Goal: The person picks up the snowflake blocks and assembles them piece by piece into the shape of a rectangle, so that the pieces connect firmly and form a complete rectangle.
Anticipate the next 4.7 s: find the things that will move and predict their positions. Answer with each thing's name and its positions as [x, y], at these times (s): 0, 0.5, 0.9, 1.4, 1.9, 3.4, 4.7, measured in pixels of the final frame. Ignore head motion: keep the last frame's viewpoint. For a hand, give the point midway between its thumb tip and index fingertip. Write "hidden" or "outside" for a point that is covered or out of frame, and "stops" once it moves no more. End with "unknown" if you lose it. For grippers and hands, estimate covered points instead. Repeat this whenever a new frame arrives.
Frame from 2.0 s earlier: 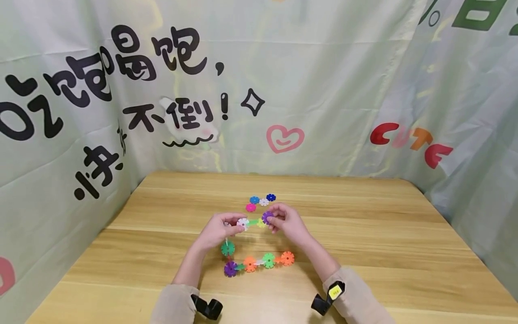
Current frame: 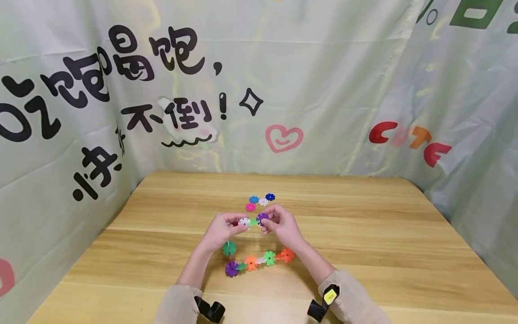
yellow snowflake block: hidden hidden hidden hidden hidden [259, 222] [271, 211]
right hand: [266, 219] [264, 219] [264, 219] [264, 219] [262, 220] [264, 222] [273, 210]

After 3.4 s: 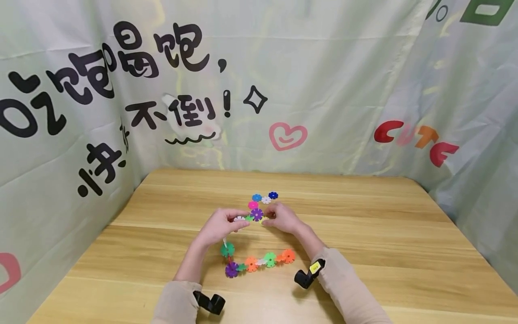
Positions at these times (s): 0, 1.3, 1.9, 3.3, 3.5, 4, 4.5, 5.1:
yellow snowflake block: [262, 221] [274, 210] [273, 212] stops
right hand: [267, 221] [276, 209] [275, 212] [274, 217] stops

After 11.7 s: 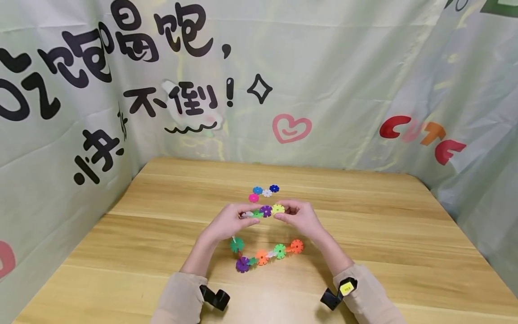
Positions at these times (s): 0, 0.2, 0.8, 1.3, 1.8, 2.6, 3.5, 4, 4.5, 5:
multicolored snowflake block chain: [237, 245] [237, 245] [236, 246] [235, 248] [237, 249] [248, 259] [248, 265] [242, 263] stops
purple snowflake block: [265, 212] [266, 212] [266, 214] [266, 216] [268, 215] [264, 212] [258, 220] [249, 218] stops
yellow snowflake block: [278, 210] [277, 210] [277, 213] [278, 214] [279, 213] [270, 206] [264, 210] [254, 207] stops
left hand: [266, 215] [267, 215] [267, 217] [267, 220] [268, 217] [272, 211] [269, 211] [260, 209] stops
right hand: [279, 213] [278, 213] [277, 215] [277, 218] [278, 216] [277, 203] [271, 208] [278, 191] [272, 191] [272, 198]

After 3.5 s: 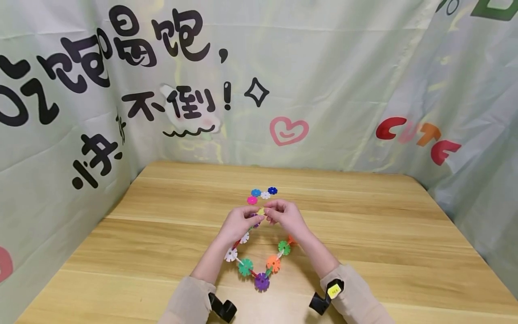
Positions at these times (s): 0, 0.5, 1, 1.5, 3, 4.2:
yellow snowflake block: [261, 212] [252, 209] [250, 209] [250, 210] [254, 209] [258, 212]
white snowflake block: [265, 195] [265, 195] [264, 196] [267, 198] [265, 202] [262, 206]
left hand: [266, 213] [257, 211] [255, 211] [255, 212] [259, 211] [262, 212]
right hand: [269, 210] [276, 193] [270, 193] [270, 200] [269, 200] [266, 203]

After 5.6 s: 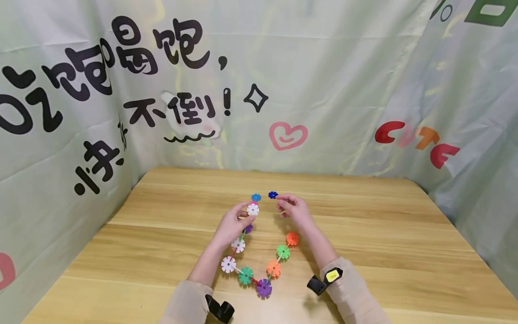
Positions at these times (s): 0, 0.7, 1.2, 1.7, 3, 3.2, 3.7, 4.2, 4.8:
purple snowflake block: [248, 229] [239, 231] [237, 232] [237, 232] [239, 230] [241, 230] stops
white snowflake block: [253, 210] [242, 212] [240, 214] [240, 214] [242, 212] [243, 212] [246, 212] stops
pink snowflake block: [254, 203] [254, 203] [252, 205] [252, 205] [268, 209] [268, 213] [265, 213] [258, 214] [259, 214]
left hand: [258, 210] [247, 213] [246, 214] [246, 214] [247, 213] [248, 213] [251, 213] stops
right hand: [281, 201] [269, 197] [260, 204] [256, 204] [273, 210] [273, 215] [268, 213] [262, 217] [264, 217]

